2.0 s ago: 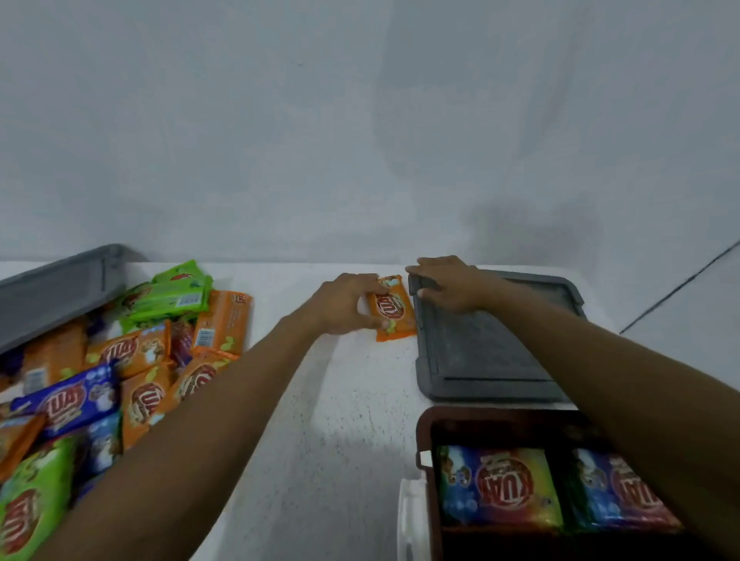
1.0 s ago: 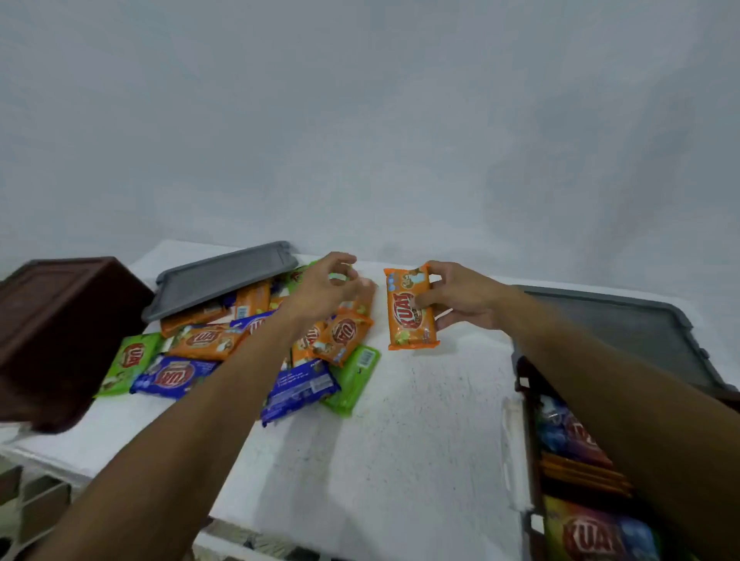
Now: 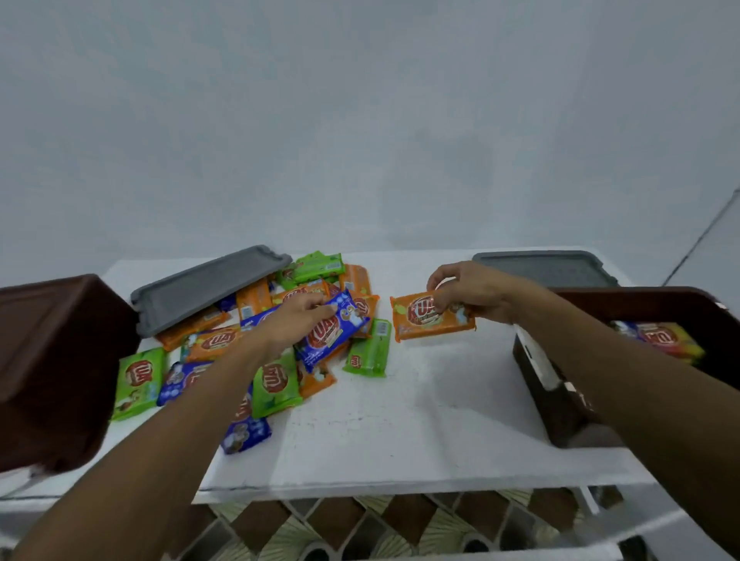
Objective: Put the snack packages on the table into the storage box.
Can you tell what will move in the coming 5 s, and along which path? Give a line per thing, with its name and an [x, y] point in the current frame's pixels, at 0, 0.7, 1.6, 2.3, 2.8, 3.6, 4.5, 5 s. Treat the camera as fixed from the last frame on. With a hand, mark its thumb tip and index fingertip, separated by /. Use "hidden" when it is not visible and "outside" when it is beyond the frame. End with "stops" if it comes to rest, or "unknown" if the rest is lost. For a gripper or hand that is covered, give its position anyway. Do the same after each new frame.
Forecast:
orange snack packet: [431, 315] [687, 334] [674, 407] stops
blue snack packet: [328, 330] [590, 318] [612, 406] stops
green snack packet: [275, 382] [275, 382] [275, 382] [275, 382] [286, 375] [293, 360] [571, 337] [576, 348]
orange snack packet: [363, 312] [363, 312] [363, 312] [363, 312] [356, 313] [364, 301] [670, 339] [664, 347]
left hand: [335, 307]/[335, 318] [598, 293]/[587, 290] [608, 392]/[597, 388] [485, 320]/[485, 316] [295, 373]/[267, 340] [293, 338]/[289, 321] [610, 323]/[598, 315] [616, 343]/[597, 331]
right hand: [435, 309]/[429, 296] [699, 330]/[675, 322] [693, 396]/[657, 386] [572, 297]/[555, 308] [360, 328]/[370, 316] [361, 295]/[361, 290] [668, 337]/[655, 329] [659, 344]/[649, 333]

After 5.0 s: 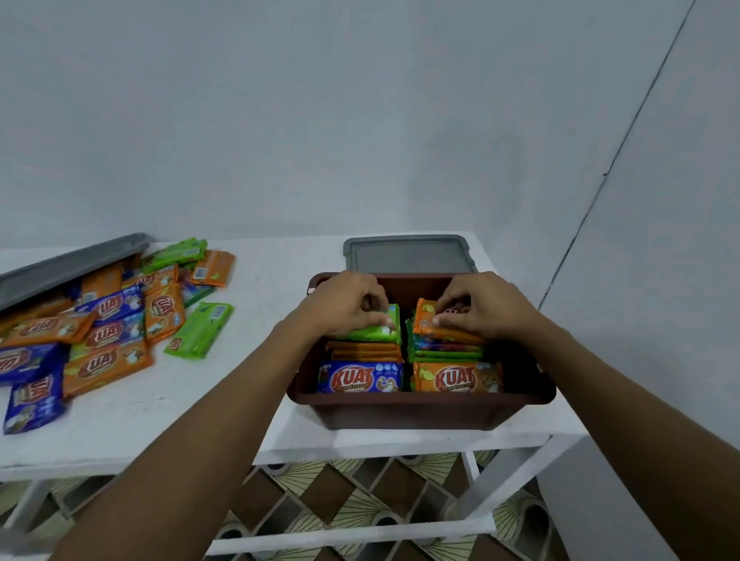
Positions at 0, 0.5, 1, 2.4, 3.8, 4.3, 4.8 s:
green snack packet: [372, 326] [377, 321] [326, 318] stops
orange snack packet: [446, 323] [442, 314] [417, 319] stops
green snack packet: [199, 330] [199, 330] [199, 330] [236, 329] [446, 368] [400, 357] [402, 357]
orange snack packet: [106, 365] [106, 365] [106, 365] [113, 361] [374, 367] [332, 357] [332, 363]
brown storage box: [419, 350] [419, 350] [419, 350] [419, 350] [414, 351] [368, 343] [369, 344]
left hand: [392, 320]/[387, 309] [390, 324]/[388, 300] [182, 307]/[182, 303] [110, 338]/[125, 327] [380, 345]/[363, 349] [337, 334]/[324, 337] [342, 339]/[335, 347]
right hand: [431, 320]/[434, 310] [432, 324]/[430, 311] [290, 274]/[287, 278] [217, 323]/[227, 318] [440, 348]/[425, 344] [404, 330]/[389, 334] [410, 333]/[393, 342]

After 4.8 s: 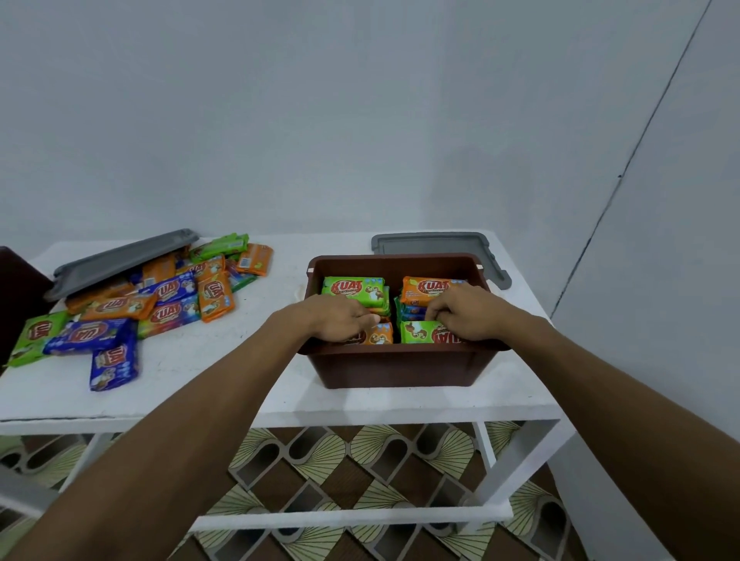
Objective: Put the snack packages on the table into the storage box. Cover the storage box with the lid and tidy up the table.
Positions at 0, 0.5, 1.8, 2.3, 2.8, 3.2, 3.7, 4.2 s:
green snack packet: [431, 333] [443, 335] hidden [446, 337] [446, 337] [446, 337] [446, 337] hidden
orange snack packet: [370, 335] [357, 336] [354, 337] [354, 337] [354, 337] [354, 337] [354, 337] hidden
gray box lid: [437, 246] [437, 246] [437, 246] [437, 246] [437, 260] [424, 235] [393, 267] [404, 307]
left hand: [380, 313]/[371, 323] [377, 309]/[359, 324] [196, 315]/[195, 316] [311, 244]/[309, 252] [394, 237]/[382, 244] [376, 200]/[369, 209] [323, 250]/[311, 240] [324, 291]/[290, 274]
right hand: [440, 310]/[424, 320] [436, 303]/[424, 313] [295, 268]/[290, 272] [393, 223]/[389, 227] [460, 236]/[471, 239] [469, 214]/[481, 211] [456, 245]/[459, 235] [483, 289]/[487, 269]

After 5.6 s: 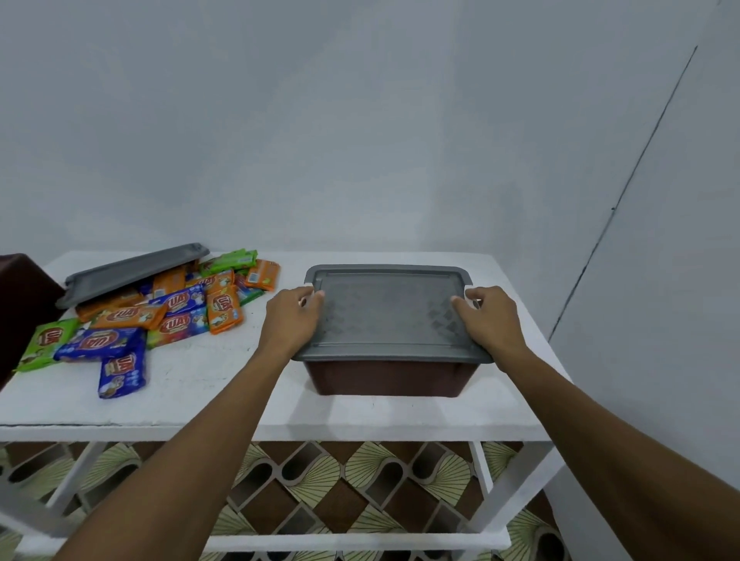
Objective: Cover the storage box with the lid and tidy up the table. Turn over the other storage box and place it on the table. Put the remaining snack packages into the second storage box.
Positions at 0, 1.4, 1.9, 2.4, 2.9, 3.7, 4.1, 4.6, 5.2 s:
gray box lid: [391, 313] [205, 278] stops
brown storage box: [25, 307] [25, 307] [25, 307] outside outside outside outside outside outside
blue snack packet: [99, 342] [104, 339] [135, 322] [119, 322] [101, 321] stops
blue snack packet: [121, 371] [120, 370] [175, 351] [185, 348] [185, 348] [185, 348] [185, 348] [185, 348] [174, 347]
green snack packet: [47, 344] [54, 333] [88, 322] [95, 335] stops
left hand: [319, 290]/[312, 287] [89, 338]/[92, 315] [126, 328]/[133, 309] outside/[1, 262] outside outside outside outside [51, 302]/[74, 283]
right hand: [455, 296]/[468, 290] [103, 362]/[120, 330] [156, 340]/[171, 311] [59, 317]/[84, 304] outside outside outside [7, 296]/[53, 305] [140, 352]/[178, 334]

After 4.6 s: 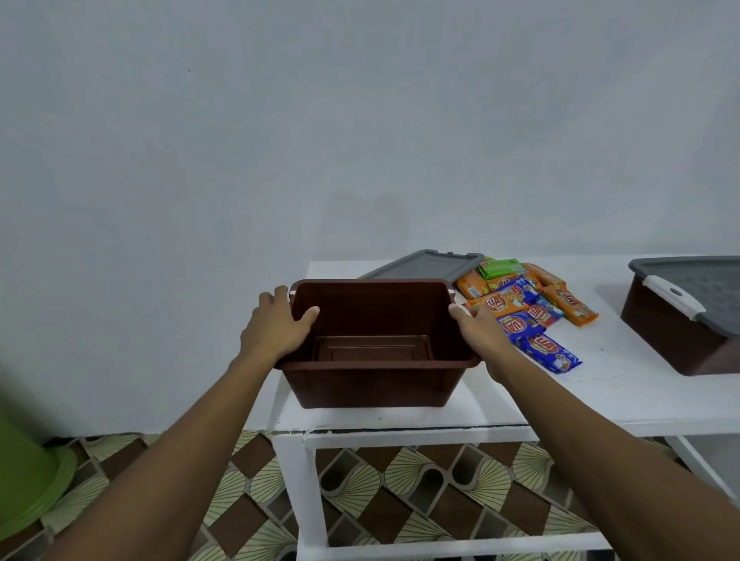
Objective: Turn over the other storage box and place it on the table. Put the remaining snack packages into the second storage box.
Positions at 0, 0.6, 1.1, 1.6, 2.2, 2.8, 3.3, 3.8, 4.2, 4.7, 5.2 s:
blue snack packet: [518, 325] [518, 325] [527, 335] [524, 312] [381, 277] [345, 345] [357, 346] [350, 336] stops
blue snack packet: [549, 352] [541, 348] [585, 357] [591, 331] [460, 269] [405, 345] [396, 346] [404, 339] stops
orange snack packet: [497, 302] [497, 302] [497, 302] [497, 302] [497, 302] [497, 302] [497, 302] [497, 302] [497, 302] [512, 311] [523, 321]
orange snack packet: hidden hidden hidden [500, 328] [500, 328] [500, 328] [500, 328] [500, 328] [500, 328] [535, 341] [580, 339]
left hand: [316, 306]/[285, 290] [517, 306]/[504, 288] [522, 340]/[515, 312] [534, 310]/[521, 298] [375, 270]/[375, 260] [340, 336]/[345, 316] [349, 349]/[356, 330] [373, 314]/[371, 305] [471, 272]/[464, 271] [510, 311]/[498, 303] [528, 320]/[515, 303]
right hand: [453, 302]/[462, 310] [541, 353]/[555, 335] [591, 370]/[589, 347] [586, 333]/[584, 319] [455, 265]/[455, 259] [404, 338]/[392, 329] [400, 348]/[393, 326] [417, 306]/[414, 299] [528, 303]/[520, 304] [545, 356]/[539, 341] [590, 341]/[581, 347]

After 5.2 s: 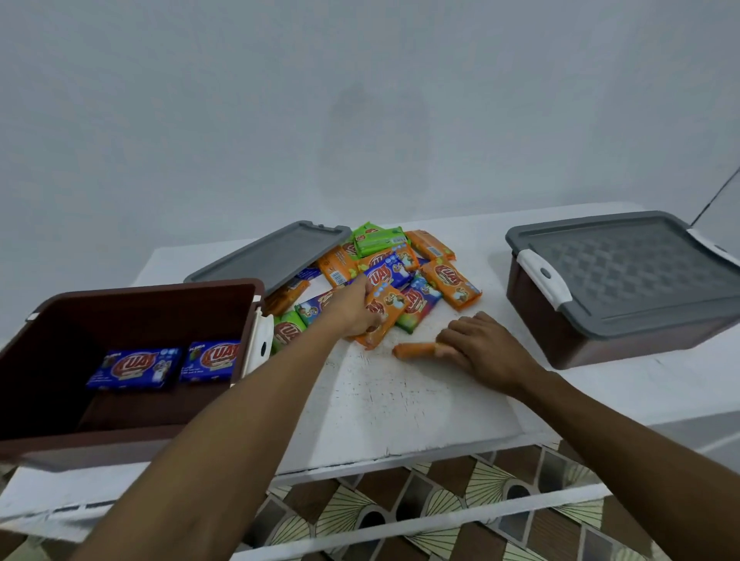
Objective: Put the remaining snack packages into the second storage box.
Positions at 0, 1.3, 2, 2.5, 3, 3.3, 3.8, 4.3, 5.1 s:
orange snack packet: [380, 316] [98, 404] [103, 416] stops
orange snack packet: [419, 349] [152, 369] [168, 413] [193, 411] stops
rainbow snack packet: [316, 307] [316, 307] [316, 307] [316, 307] [316, 307] [333, 309] [359, 313] [360, 336] [182, 267]
rainbow snack packet: [416, 302] [416, 302] [416, 302] [416, 302] [409, 304] [422, 324] [429, 332] [439, 332] [308, 262]
left hand: [385, 315]/[373, 293] [123, 383]/[126, 389] [124, 402]/[136, 404] [171, 321]/[188, 309] [341, 291]/[345, 289] [360, 300]/[350, 289] [365, 325]/[350, 296] [377, 319]/[359, 308] [193, 255]/[201, 237]
right hand: [435, 348]/[440, 347] [160, 360]/[155, 352] [183, 397]/[188, 393] [250, 309]/[249, 305] [409, 337]/[407, 303] [419, 330]/[413, 310] [418, 340]/[439, 293] [431, 329]/[444, 300] [304, 268]/[294, 249]

